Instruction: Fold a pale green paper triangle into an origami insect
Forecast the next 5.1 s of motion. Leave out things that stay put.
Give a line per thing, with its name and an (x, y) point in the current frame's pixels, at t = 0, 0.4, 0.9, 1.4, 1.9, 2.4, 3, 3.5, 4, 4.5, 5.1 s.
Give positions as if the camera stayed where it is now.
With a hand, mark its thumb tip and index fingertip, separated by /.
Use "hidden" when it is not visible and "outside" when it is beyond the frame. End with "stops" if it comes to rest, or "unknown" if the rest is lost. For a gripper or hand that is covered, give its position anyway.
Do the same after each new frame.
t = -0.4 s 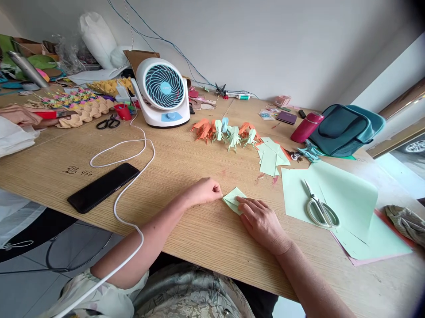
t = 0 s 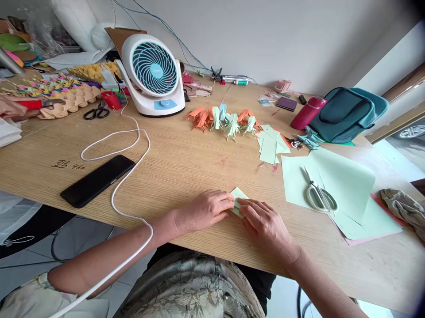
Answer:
left hand: (228, 211)/(233, 209) (228, 208)/(231, 210) (230, 209)/(228, 212) (232, 207)/(230, 211) (231, 204)/(231, 207) (231, 203)/(231, 207) (219, 205)/(229, 204) (216, 211)/(228, 207) (211, 213)/(227, 208) (232, 245)/(238, 209) (233, 248)/(239, 210)
right hand: (246, 214)/(241, 215) (250, 218)/(243, 215) (250, 215)/(246, 218) (246, 211)/(247, 215) (246, 205)/(250, 211) (246, 205)/(249, 209) (245, 206)/(247, 209) (245, 206)/(247, 209) (245, 206)/(247, 209) (245, 205)/(246, 209) (253, 229)/(240, 215)

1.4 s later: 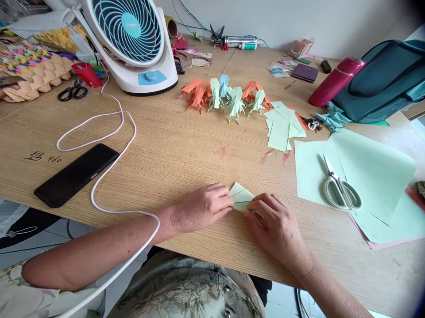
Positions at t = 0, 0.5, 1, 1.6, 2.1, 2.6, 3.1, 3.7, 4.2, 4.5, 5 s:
pale green folded origami paper: (240, 197) (240, 197) (240, 197) (238, 198) (236, 197) (237, 198) (238, 197) (241, 197) (242, 198) (241, 198) (248, 204)
left hand: (231, 206)/(229, 210) (231, 202)/(230, 205) (230, 201)/(230, 205) (215, 205)/(228, 204) (212, 211)/(227, 206) (207, 212)/(225, 206) (231, 251)/(238, 208) (231, 253)/(239, 209) (235, 248)/(240, 207) (235, 247)/(239, 208) (243, 211)/(246, 199)
right hand: (248, 211)/(250, 215) (249, 203)/(252, 211) (249, 203)/(252, 208) (248, 204)/(250, 208) (247, 204)/(250, 207) (247, 204)/(250, 208) (247, 203)/(248, 207) (256, 233)/(241, 217) (254, 234)/(244, 213) (254, 234)/(246, 213) (258, 213)/(260, 211)

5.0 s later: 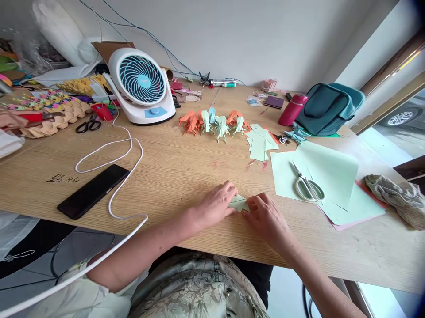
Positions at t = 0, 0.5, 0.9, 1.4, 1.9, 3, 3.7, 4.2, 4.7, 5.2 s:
pale green folded origami paper: (238, 203) (227, 194) (229, 179) (226, 187) (226, 184) (225, 175) (227, 178) (226, 176) (233, 172) (237, 172)
left hand: (234, 210)/(236, 199) (238, 195)/(229, 189) (241, 175)/(233, 176) (237, 178)/(231, 181) (235, 175)/(230, 178) (233, 170)/(226, 172) (234, 173)/(226, 180) (231, 168)/(223, 176) (233, 173)/(224, 179) (229, 171)/(222, 177)
right hand: (246, 210)/(248, 208) (254, 189)/(253, 185) (233, 178)/(238, 188) (233, 182)/(237, 191) (229, 183)/(237, 194) (230, 184)/(238, 196) (233, 182)/(242, 195) (234, 182)/(241, 195) (240, 177)/(248, 192) (244, 176)/(254, 190)

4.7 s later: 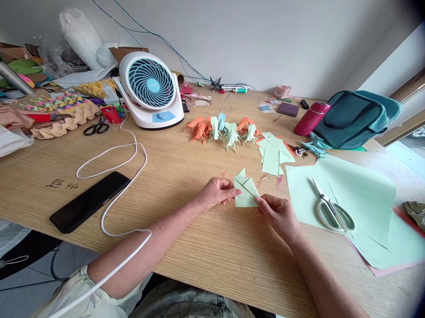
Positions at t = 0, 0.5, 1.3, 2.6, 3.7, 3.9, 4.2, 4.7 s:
pale green folded origami paper: (245, 190) (250, 189) (249, 196) (236, 232) (237, 228) stops
left hand: (245, 192)/(234, 197) (240, 188)/(232, 194) (242, 202)/(256, 200) (234, 240)/(241, 236) (232, 240)/(229, 245) (233, 238)/(231, 243) (233, 236)/(230, 242) (232, 235)/(236, 231)
right hand: (254, 198)/(261, 216) (258, 196)/(268, 214) (268, 196)/(269, 219) (253, 251)/(243, 241) (251, 247)/(246, 247) (251, 244)/(247, 245) (251, 242)/(246, 244) (256, 243)/(251, 244)

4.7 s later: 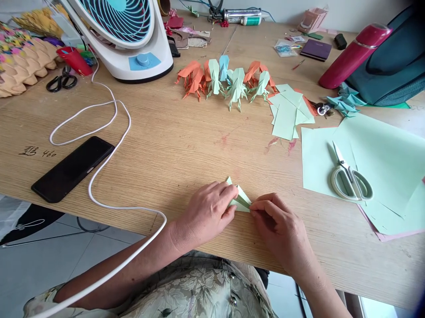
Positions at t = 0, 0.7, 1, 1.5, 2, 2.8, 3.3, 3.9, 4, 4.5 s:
left hand: (231, 204)/(236, 201) (239, 215)/(250, 212) (229, 218)/(248, 212) (232, 239)/(251, 211) (232, 247)/(251, 210) (233, 253)/(250, 208) (231, 253)/(252, 209) (230, 241)/(250, 208) (231, 239)/(250, 206) (234, 252)/(252, 210)
right hand: (257, 212)/(252, 213) (261, 210)/(252, 212) (263, 210)/(255, 212) (271, 237)/(256, 215) (268, 234)/(252, 213) (250, 235)/(247, 210) (250, 234)/(245, 209) (239, 236)/(243, 204) (240, 235)/(242, 205) (241, 236)/(245, 208)

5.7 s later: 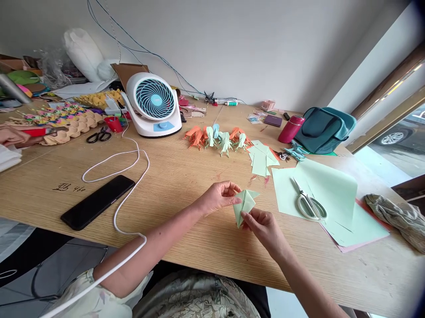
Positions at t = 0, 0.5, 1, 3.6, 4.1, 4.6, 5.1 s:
pale green folded origami paper: (244, 206) (235, 191) (234, 189) (226, 187) (227, 186) (227, 187) (232, 195)
left hand: (244, 203)/(239, 196) (241, 192)/(232, 192) (238, 190)/(232, 193) (232, 192)/(229, 191) (232, 192)/(228, 192) (233, 192)/(230, 192) (235, 201)/(226, 203)
right hand: (241, 211)/(241, 226) (232, 194)/(231, 210) (227, 203)/(225, 212) unknown

